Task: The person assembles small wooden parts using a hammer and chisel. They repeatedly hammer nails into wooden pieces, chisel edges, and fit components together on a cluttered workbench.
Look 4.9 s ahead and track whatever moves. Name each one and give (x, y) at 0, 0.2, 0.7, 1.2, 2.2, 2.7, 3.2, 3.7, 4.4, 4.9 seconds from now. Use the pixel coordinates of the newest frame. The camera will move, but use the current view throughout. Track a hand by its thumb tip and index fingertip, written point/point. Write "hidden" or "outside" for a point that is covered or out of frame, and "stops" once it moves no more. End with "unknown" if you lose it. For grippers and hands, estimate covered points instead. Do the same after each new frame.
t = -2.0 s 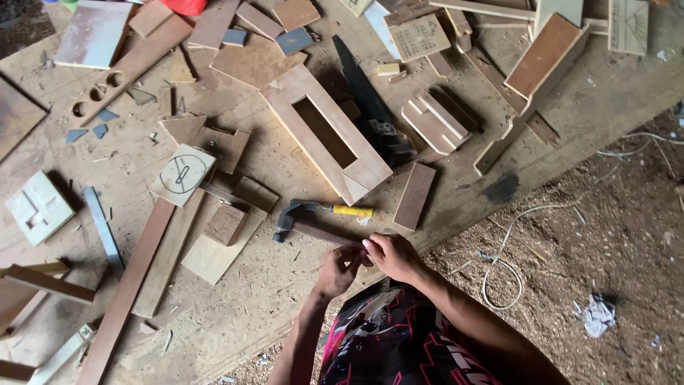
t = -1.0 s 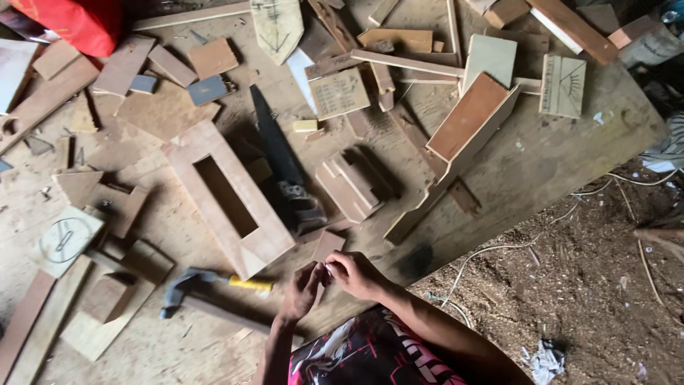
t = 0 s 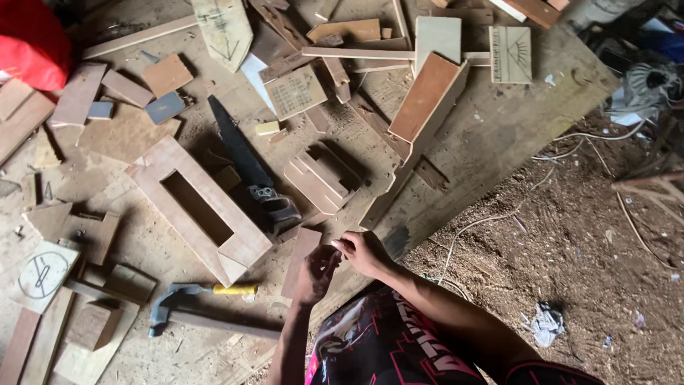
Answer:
arrow sign on a long thin stick: hidden hidden (387, 46) (387, 46) (387, 46) (387, 46) (387, 46) (387, 46) (387, 46) (411, 31)
wooden post with pale square plaques: (436, 53) (436, 53) (436, 53) (436, 53) (436, 53) (430, 63) (481, 12) outside (486, 13) (460, 45)
left hand: (337, 253)/(340, 254) (327, 245)/(329, 251) (346, 214)/(349, 228) (368, 214)/(377, 220) (430, 153)/(436, 165) (449, 133)/(458, 144) (489, 105)/(490, 115) (478, 83)/(472, 90) (420, 117)/(414, 121) (411, 147)/(412, 157)
right hand: (333, 244)/(338, 246) (338, 232)/(342, 236) (374, 203)/(370, 211) (407, 215)/(401, 216) (455, 160)/(448, 156) (418, 92)/(418, 88) (453, 86)/(454, 80) (462, 89)/(459, 82) (460, 121)/(447, 110) (411, 81)/(423, 87)

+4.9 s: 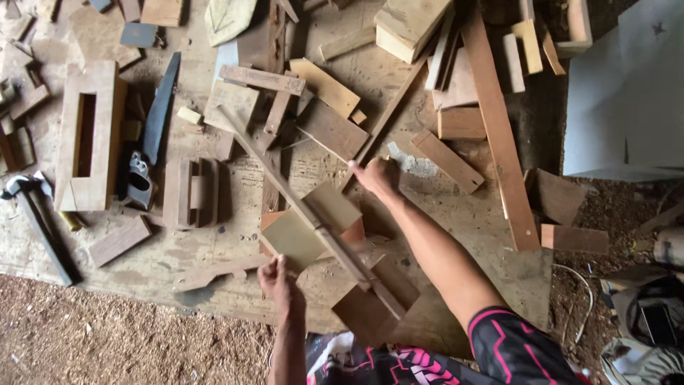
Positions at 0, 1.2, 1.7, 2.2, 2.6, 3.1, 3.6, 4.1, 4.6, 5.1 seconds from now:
arrow sign on a long thin stick: (393, 105) (373, 137) (367, 138) (385, 130) (386, 119) (382, 103) (382, 90) (378, 78) (384, 63) (317, 62)
wooden post with pale square plaques: (315, 222) (253, 216) (238, 226) (299, 210) stops
long reddish-brown plank assembly with white strip: (494, 118) (494, 118) (494, 118) (438, 84) (437, 60) (420, 41) (410, 26) (411, 21) (418, 17) (422, 71)
left hand: (281, 258)/(273, 269) (226, 245)/(220, 251) (272, 240)/(269, 243) (342, 244)/(332, 245) (357, 226)/(347, 227) (353, 206)/(349, 203) (356, 186)/(349, 192) (354, 192)/(345, 198) (356, 187)/(348, 191) (342, 181)/(338, 188)
right hand: (354, 169)/(365, 181) (354, 224)/(356, 227) (359, 201)/(362, 201) (396, 83)/(408, 95) (406, 83)/(412, 87) (404, 94)/(411, 104) (401, 96)/(405, 106) (409, 94)/(412, 103) (418, 98)/(420, 110) (407, 125)/(418, 127)

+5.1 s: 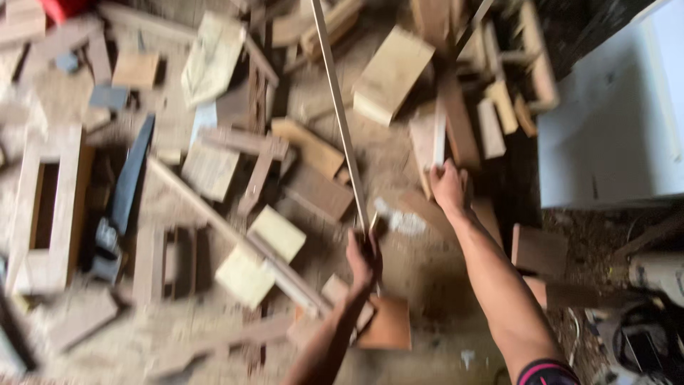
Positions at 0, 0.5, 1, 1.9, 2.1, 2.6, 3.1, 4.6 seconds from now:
arrow sign on a long thin stick: (339, 112) (354, 167) (317, 232) (156, 296) (147, 303) (134, 338) (133, 326) (120, 330)
long reddish-brown plank assembly with white strip: (457, 123) (550, 225) (550, 225) hidden hidden hidden hidden hidden
left hand: (372, 231)/(368, 239) (402, 276)/(400, 282) (356, 330)/(366, 322) outside outside (13, 376)/outside outside/(7, 356) (2, 353)/(16, 358)
right hand: (430, 170)/(442, 173) (423, 247)/(405, 243) (359, 295)/(349, 291) (184, 366)/(198, 368) (171, 363)/(188, 363) (161, 353)/(177, 353) (152, 365)/(167, 346) (45, 359)/(49, 347)

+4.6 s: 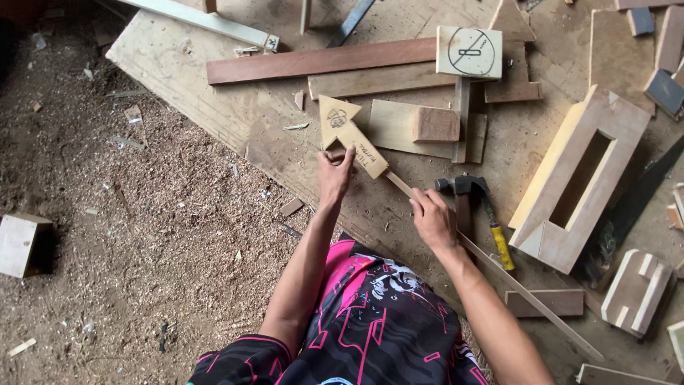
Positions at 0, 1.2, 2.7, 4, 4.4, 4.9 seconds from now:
claw hammer with dark wooden handle: (463, 212) (463, 212) (463, 212) (416, 247) (417, 251) (458, 236)
arrow sign on a long thin stick: (427, 209) (447, 206) (515, 255) (510, 238) (464, 255) (442, 259)
left hand: (350, 150)/(336, 158) (356, 157)/(357, 153) (423, 184)/(417, 188) (433, 246)/(421, 246) (431, 244)/(425, 245) (422, 200)/(430, 223)
right hand: (412, 203)/(414, 191) (428, 198)/(436, 189) (501, 244)/(509, 238) (496, 229)/(504, 223) (441, 245)/(447, 228) (454, 245)/(454, 228)

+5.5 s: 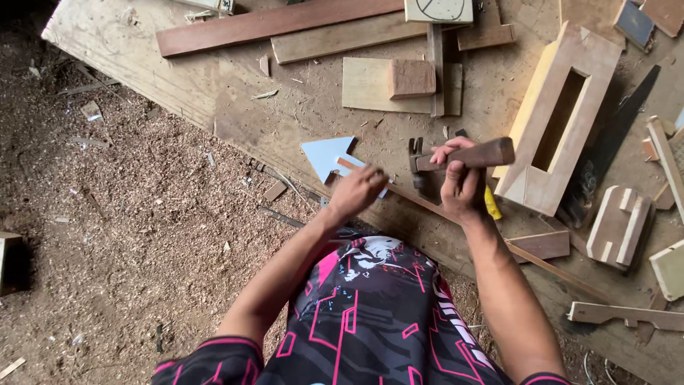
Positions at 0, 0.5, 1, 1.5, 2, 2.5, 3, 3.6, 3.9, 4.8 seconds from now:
claw hammer with dark wooden handle: (454, 158) (361, 128) (278, 139) (269, 128) (330, 137) (311, 137) (292, 133) (321, 124) (309, 134) (315, 128)
arrow sign on a long thin stick: (419, 201) (407, 191) (365, 181) (372, 190) (406, 195) (398, 191) (396, 184) (397, 188) stops
left hand: (383, 183)/(388, 171) (380, 215)/(387, 188) (377, 212)/(386, 182) (376, 215)/(388, 184) (377, 211)/(390, 182) stops
right hand: (450, 161)/(445, 149) (353, 120)/(357, 119) (275, 142)/(282, 133) (255, 117)/(264, 115) (304, 113)/(315, 111) (288, 123)/(301, 122) (266, 115)/(276, 114) (291, 105)/(305, 100) (284, 120)/(299, 117) (291, 114)/(304, 115)

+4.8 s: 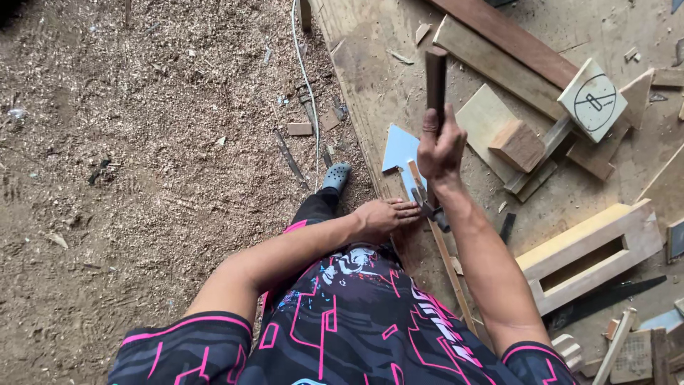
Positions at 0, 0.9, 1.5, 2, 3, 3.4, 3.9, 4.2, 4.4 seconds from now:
claw hammer with dark wooden handle: (435, 139) (418, 122) (424, 132) (438, 149) (420, 122) (469, 155) (466, 146) (458, 163) (489, 181)
arrow sign on a long thin stick: (437, 233) (430, 223) (427, 218) (434, 229) (431, 224) (434, 228) (434, 222) stops
left hand: (390, 231)/(418, 217) (388, 233)/(417, 214) (383, 238)/(414, 215) (386, 234)/(418, 211) (396, 161)/(394, 128) stops
right hand: (424, 109)/(422, 116) (421, 98)/(417, 109) (420, 113)/(414, 120) (437, 128)/(433, 139) (410, 87)/(412, 99) (468, 126)/(458, 142) (454, 137)/(451, 155) (467, 159)/(461, 166) (506, 179)/(488, 177)

